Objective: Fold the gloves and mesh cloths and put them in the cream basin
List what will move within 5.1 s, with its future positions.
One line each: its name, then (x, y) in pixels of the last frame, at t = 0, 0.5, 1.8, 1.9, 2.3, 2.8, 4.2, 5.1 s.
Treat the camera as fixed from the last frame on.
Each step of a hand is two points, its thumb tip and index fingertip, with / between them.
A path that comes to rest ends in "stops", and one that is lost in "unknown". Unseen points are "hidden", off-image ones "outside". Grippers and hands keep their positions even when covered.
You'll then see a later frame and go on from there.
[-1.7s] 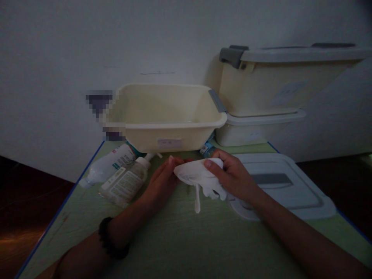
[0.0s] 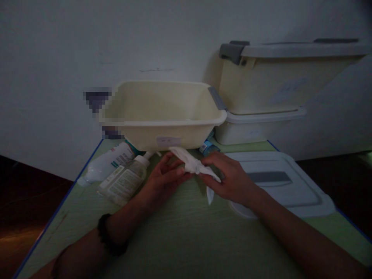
white fabric gloves: (195, 166) (204, 176) (204, 175) (206, 172) (203, 163) (218, 169) (191, 194) (190, 193)
left hand: (185, 170)/(182, 154) (194, 179)/(182, 156) (189, 170)/(187, 172) (187, 169)/(185, 171) (177, 160)/(174, 163) (197, 183)/(184, 157) (187, 169)/(183, 165) (187, 172)/(184, 167)
right hand: (201, 175)/(199, 167) (199, 178)/(200, 176) (202, 176)/(198, 169) (207, 170)/(203, 166) (216, 165)/(212, 164) (215, 160)/(213, 155) (199, 177)/(201, 173) (202, 174)/(203, 168)

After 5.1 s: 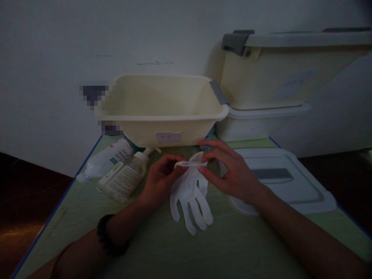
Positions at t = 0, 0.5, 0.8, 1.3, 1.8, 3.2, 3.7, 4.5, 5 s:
white fabric gloves: (190, 190) (190, 191) (191, 191) (192, 190) (191, 192) (198, 173) (215, 152) (204, 177) (208, 172)
left hand: (187, 168)/(184, 164) (191, 169)/(186, 164) (187, 163)/(185, 164) (185, 163)/(182, 162) (186, 164)/(185, 162) (200, 183)/(194, 167) (186, 159)/(190, 164) (195, 174)/(184, 152) (200, 194)/(204, 190)
right hand: (202, 170)/(204, 164) (203, 170)/(205, 165) (205, 169)/(213, 169) (207, 167)/(213, 168) (203, 170)/(209, 172) (210, 152)/(208, 156) (238, 129)/(239, 133) (217, 157)/(217, 144) (220, 155)/(212, 154)

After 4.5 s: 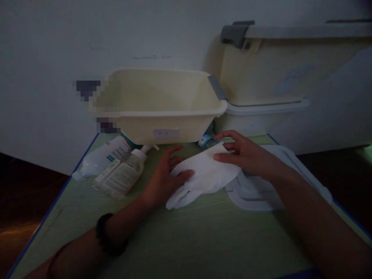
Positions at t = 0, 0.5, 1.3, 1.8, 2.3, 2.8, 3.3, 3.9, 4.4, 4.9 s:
white fabric gloves: (202, 174) (206, 168) (203, 171) (204, 169) (208, 168) (205, 174) (191, 180) (180, 180) stops
left hand: (193, 171)/(182, 149) (198, 190)/(203, 187) (193, 181)/(196, 178) (196, 189)/(199, 166) (200, 198)/(210, 176) (197, 211)/(209, 185) (178, 194)/(184, 181) (168, 187)/(173, 171) (166, 193)/(168, 192) (158, 193)/(162, 187)
right hand: (215, 154)/(215, 140) (218, 151)/(210, 151) (212, 157)/(207, 146) (216, 155)/(210, 141) (212, 153)/(215, 145) (210, 155)/(211, 153) (199, 167)/(195, 160) (193, 184)/(190, 183) stops

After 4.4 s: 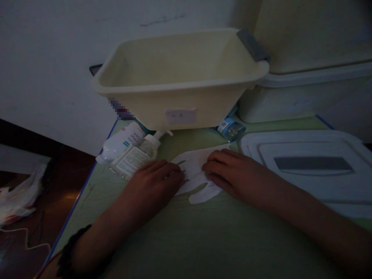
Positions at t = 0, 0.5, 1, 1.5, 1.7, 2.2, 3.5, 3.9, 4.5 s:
white fabric gloves: (195, 170) (196, 171) (197, 175) (198, 176) (198, 175) (209, 166) (212, 162) (209, 163) (202, 165)
left hand: (181, 181)/(183, 179) (172, 180)/(176, 175) (164, 181)/(177, 167) (168, 184)/(181, 172) (181, 183)/(184, 167) (193, 191)/(206, 174) (203, 200)/(210, 167) (202, 196)/(206, 168) (191, 183)/(198, 169)
right hand: (209, 176)/(205, 175) (211, 176)/(207, 174) (212, 177)/(211, 178) (212, 177)/(211, 177) (214, 174)/(212, 174) (228, 161)/(220, 156) (230, 160)/(221, 160) (238, 170)/(219, 165) (227, 181)/(221, 179)

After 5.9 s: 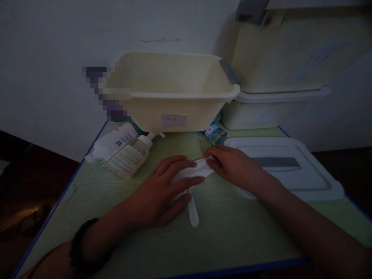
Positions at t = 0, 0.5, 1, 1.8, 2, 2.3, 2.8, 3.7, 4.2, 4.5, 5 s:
white fabric gloves: (192, 173) (191, 174) (192, 171) (192, 174) (189, 176) (188, 184) (187, 184) (187, 181) (196, 174) (196, 172) (198, 164)
left hand: (187, 195)/(201, 181) (187, 197)/(183, 190) (180, 187)/(189, 164) (188, 185)/(188, 160) (184, 178)/(184, 159) (186, 178)/(183, 174) (187, 179)/(182, 180) (181, 176)/(186, 166) (188, 209)/(201, 180) (188, 209)/(198, 177) (178, 181)/(180, 182)
right hand: (209, 159)/(207, 162) (212, 160)/(212, 163) (213, 155)/(212, 154) (208, 159)/(207, 160) (204, 160)/(203, 161) (202, 164)/(202, 162) (203, 162)/(205, 159) (205, 166)/(203, 164) (204, 154)/(206, 157) (207, 150)/(209, 153) (211, 146)/(215, 140)

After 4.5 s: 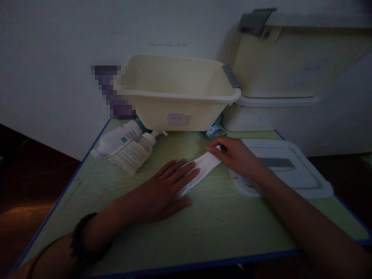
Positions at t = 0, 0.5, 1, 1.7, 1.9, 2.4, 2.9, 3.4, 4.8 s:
white fabric gloves: (198, 169) (199, 161) (198, 165) (203, 167) (200, 165) (198, 169) (204, 160) (213, 152) (200, 159)
left hand: (190, 203)/(199, 174) (180, 177)/(182, 179) (196, 179)/(191, 139) (216, 173)/(212, 164) (212, 161)/(207, 161) (213, 164)/(209, 167) (214, 166)/(212, 171) (215, 170)/(214, 173) (207, 156)/(212, 171)
right hand: (208, 149)/(210, 152) (212, 145)/(216, 139) (214, 156)/(215, 139) (219, 129)/(218, 124) (213, 133)/(210, 134) (205, 140)/(205, 148) (218, 132)/(217, 138) (235, 122)/(235, 126) (211, 152)/(199, 144)

